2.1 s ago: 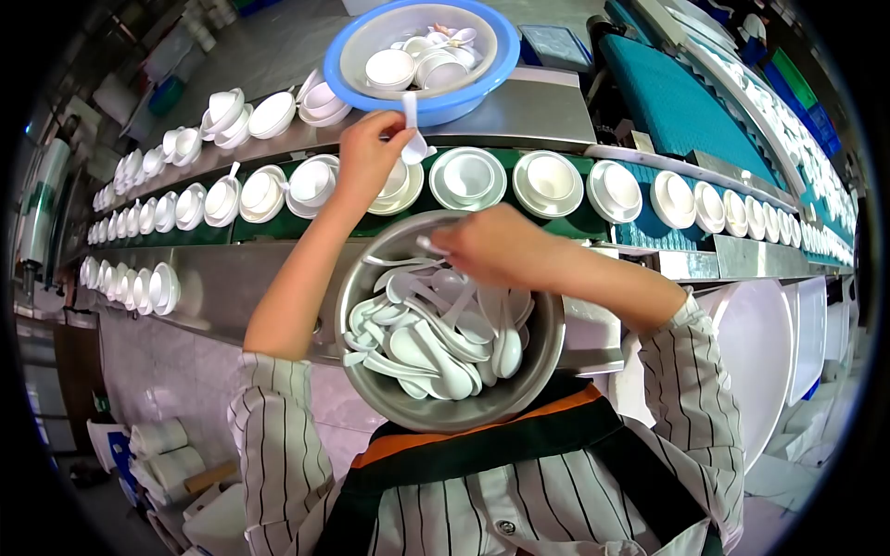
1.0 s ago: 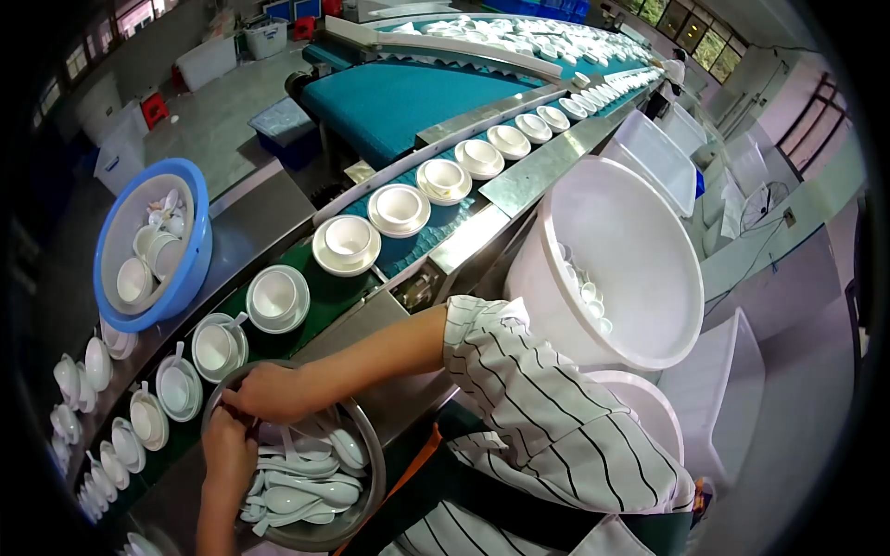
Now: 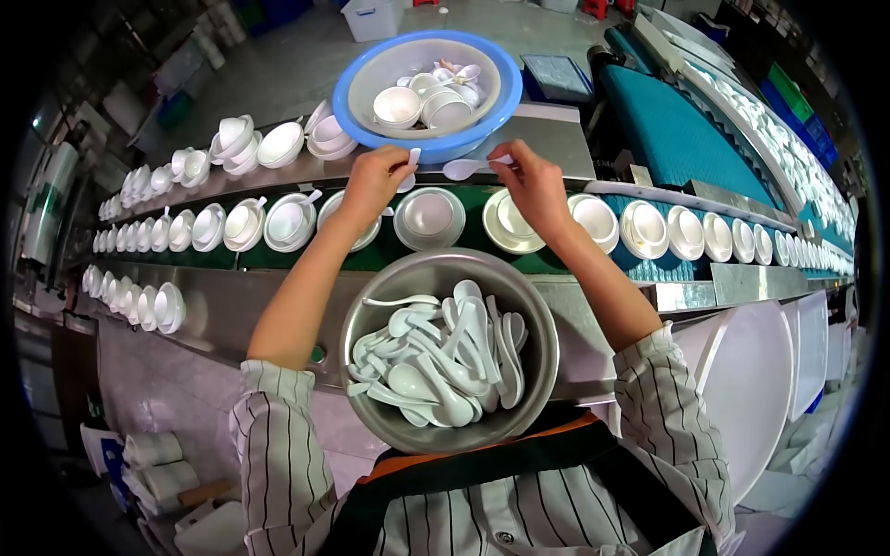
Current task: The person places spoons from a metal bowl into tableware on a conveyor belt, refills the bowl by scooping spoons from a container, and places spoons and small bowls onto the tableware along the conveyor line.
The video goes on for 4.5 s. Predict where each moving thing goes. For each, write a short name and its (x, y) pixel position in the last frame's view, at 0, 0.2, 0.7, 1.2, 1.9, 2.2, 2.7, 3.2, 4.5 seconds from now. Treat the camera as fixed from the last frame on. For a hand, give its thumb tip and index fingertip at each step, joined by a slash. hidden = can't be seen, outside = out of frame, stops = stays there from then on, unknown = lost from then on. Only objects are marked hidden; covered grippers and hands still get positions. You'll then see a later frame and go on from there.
white spoon: (409, 171) (415, 178) (261, 212) (261, 212) (261, 212) (261, 212) (261, 212) (261, 212) hidden
white spoon: (473, 167) (500, 171) (482, 209) (482, 209) (482, 209) (482, 209) (482, 209) (482, 209) hidden
white spoon: hidden hidden hidden (476, 183) (400, 212) (400, 212) (400, 212) (400, 212) hidden
white spoon: (400, 302) (400, 302) (400, 302) (396, 283) (472, 194) (472, 177) (426, 213) (426, 213) hidden
white spoon: hidden hidden hidden hidden hidden (431, 329) (424, 276) (451, 183) hidden
left hand: (414, 169)/(410, 159) (415, 185)/(413, 177) (409, 243)/(403, 226) (372, 286)/(368, 278) (439, 210)/(428, 182) (425, 343)/(432, 325) (435, 292)/(434, 269) (452, 320)/(464, 302) (363, 178)/(362, 173)
right hand: (496, 166)/(500, 155) (521, 166)/(523, 158) (477, 273)/(469, 249) (516, 170)/(513, 164) (462, 196)/(463, 184) (473, 171)/(469, 171) (437, 314)/(432, 302) (445, 182)/(443, 177) (511, 224)/(516, 231)

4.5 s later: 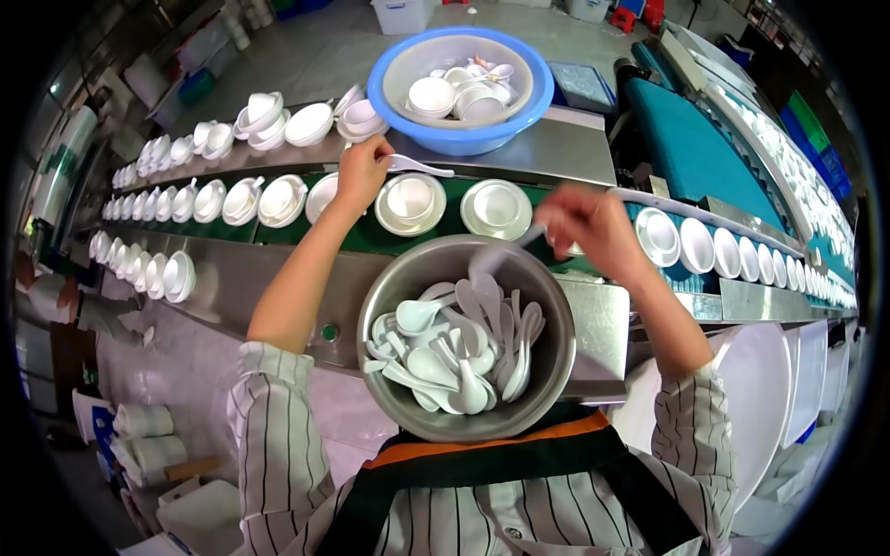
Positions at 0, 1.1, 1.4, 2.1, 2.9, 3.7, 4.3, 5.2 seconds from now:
metal bowl: (467, 338) (467, 338) (467, 338) (467, 338) (489, 339) (487, 353) (550, 553) (478, 535)
white spoon: (414, 165) (371, 190) hidden hidden hidden hidden hidden hidden
white spoon: (503, 250) (447, 188) hidden hidden hidden hidden hidden hidden
white spoon: hidden (430, 305) (416, 191) (323, 180) (323, 180) (323, 180) (323, 180) hidden
white spoon: hidden hidden (501, 314) (425, 189) (425, 189) (425, 189) (425, 189) hidden
left hand: (388, 160)/(388, 154) (444, 317)/(437, 300) (451, 187)/(445, 189) (424, 190)/(413, 160) (460, 294)/(447, 256) (389, 370)/(381, 301) (442, 498)/(470, 464) (353, 467)/(370, 463)
right hand: (541, 215)/(543, 222) (514, 326)/(507, 314) (528, 327)/(519, 321) (564, 187)/(574, 164) (545, 328)/(544, 318) (527, 435)/(538, 418) outside (451, 550)/(460, 552)

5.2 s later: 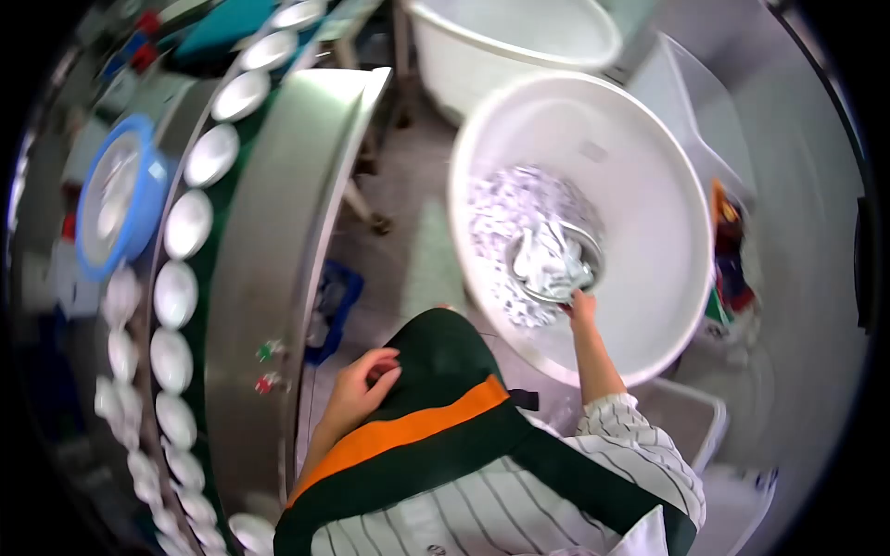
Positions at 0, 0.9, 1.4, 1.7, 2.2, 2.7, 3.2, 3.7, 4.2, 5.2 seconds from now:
metal bowl: (555, 263) (535, 261) (535, 261) (535, 261) (535, 261) (535, 261) (531, 244) (592, 245) outside outside
small white cup: (253, 538) (253, 538) (253, 538) (253, 538) (253, 538) (253, 538) (253, 538) (253, 538) (253, 538) (247, 555)
left hand: (398, 372)/(397, 353) (444, 387)/(430, 371) (369, 508)/(355, 499) (381, 517)/(364, 505) (455, 467)/(443, 458) (518, 440)/(507, 438) (519, 437)/(508, 435) (515, 426)/(500, 416) outside outside
right hand: (573, 290)/(578, 283) (562, 292)/(560, 291) (312, 356)/(299, 337) (348, 529)/(336, 532) (496, 291)/(503, 270) (524, 315)/(529, 294) (509, 271)/(511, 273) (611, 240)/(594, 241) (460, 551)/outside outside

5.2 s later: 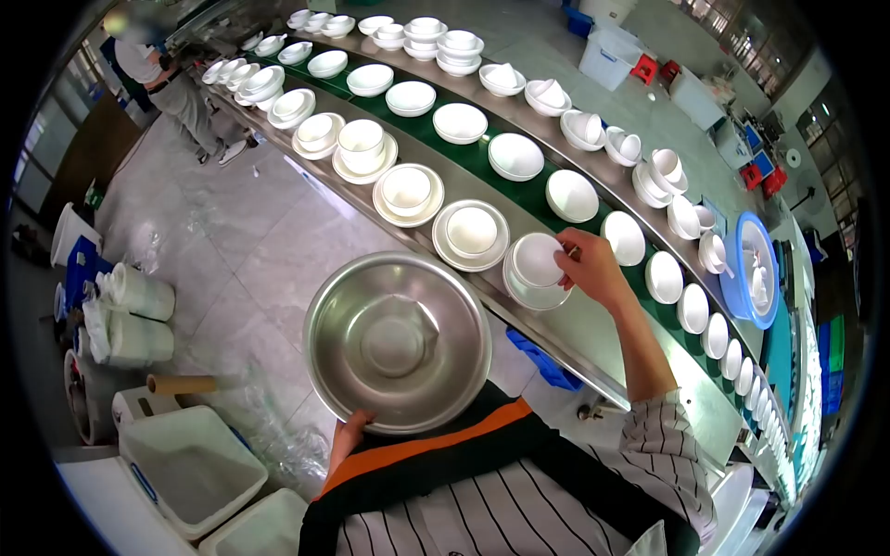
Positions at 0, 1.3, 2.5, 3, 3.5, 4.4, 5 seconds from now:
metal bowl: (398, 342) (372, 358) (447, 380) (634, 502) (558, 542) (505, 555) (565, 519)
small white cup: (538, 260) (394, 388) (431, 410) (576, 488) (549, 539) (568, 534) (568, 534)
small white cup: (471, 229) (351, 353) (392, 367) (594, 453) (538, 523) (549, 538) (549, 538)
left hand: (367, 411)/(367, 401) (322, 422)/(326, 398) (374, 436)/(385, 419) (611, 493)/(622, 467) (583, 514)/(578, 513) (592, 555)/(595, 548) (565, 514)/(585, 512)
right hand: (560, 257)/(553, 249) (344, 349)/(354, 342) (546, 401)/(593, 373) (599, 545)/(607, 535) (544, 552)/(538, 552) outside outside

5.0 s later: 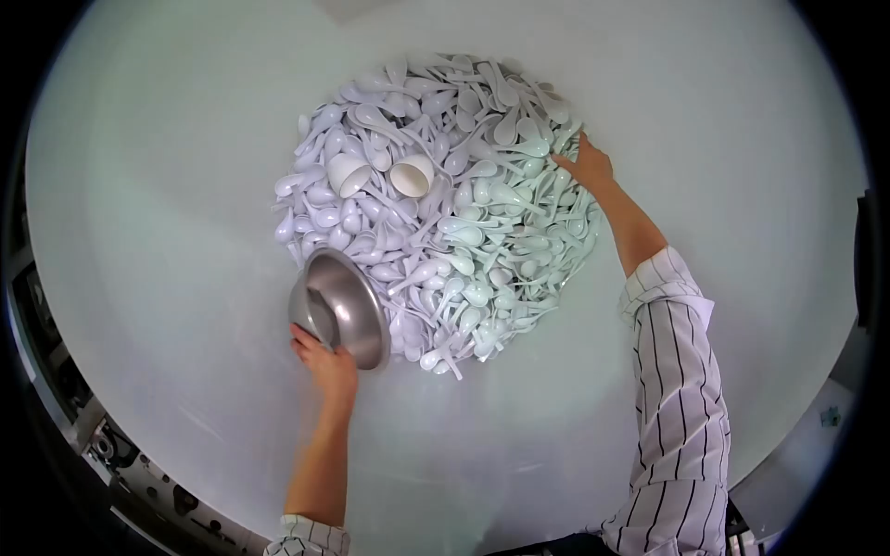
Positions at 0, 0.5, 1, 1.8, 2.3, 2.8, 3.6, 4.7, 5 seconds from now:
metal bowl: (339, 310) (401, 315) (438, 445) outside outside outside outside outside outside
left hand: (338, 348)/(289, 327) (364, 300)/(364, 279) (391, 449)/(396, 404) outside outside outside outside outside outside
right hand: (552, 156)/(581, 135) (400, 305)/(402, 277) (459, 478)/(437, 459) outside outside outside outside outside outside

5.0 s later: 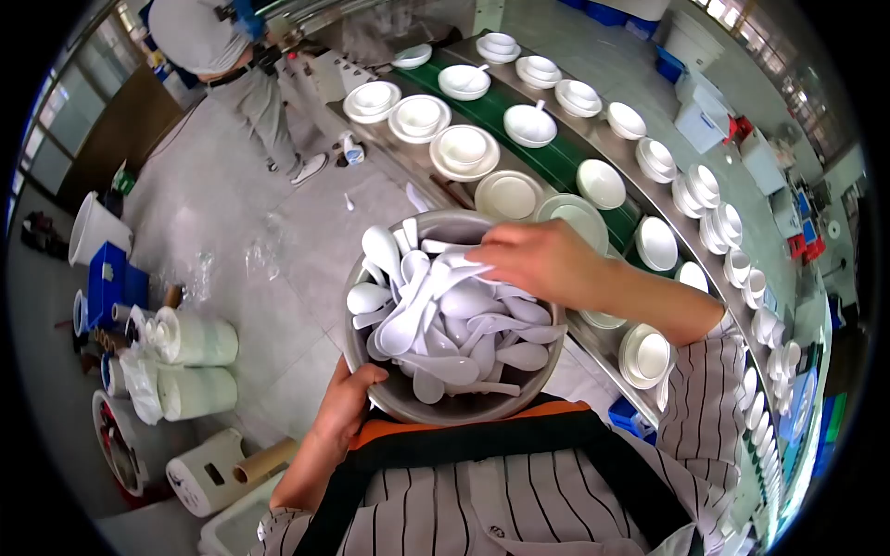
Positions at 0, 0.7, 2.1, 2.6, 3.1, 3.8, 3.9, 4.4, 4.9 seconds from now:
metal bowl: (453, 318) (452, 324) (452, 328) (465, 328) (485, 326) (478, 331) (482, 329) (599, 332) (591, 332)
white spoon: (456, 264) (632, 191) (508, 80) stops
white spoon: hidden hidden hidden hidden (649, 182) (668, 193) stops
white spoon: hidden hidden hidden hidden (749, 196) (693, 210) (697, 233) stops
left hand: (383, 372)/(377, 340) (373, 367)/(375, 329) (391, 377)/(383, 344) (391, 360)/(392, 325) (420, 382)/(406, 345) (428, 396)/(409, 367) (427, 395)/(408, 367) (540, 354)/(531, 318) (530, 359)/(523, 318)
right hand: (498, 278)/(481, 263) (649, 193)/(648, 173) (444, 314)/(439, 308) (456, 346)/(443, 318) (674, 176)/(669, 171) (666, 210)/(663, 204) (668, 212)/(665, 197) (634, 253)/(623, 229) (679, 226)/(679, 220)

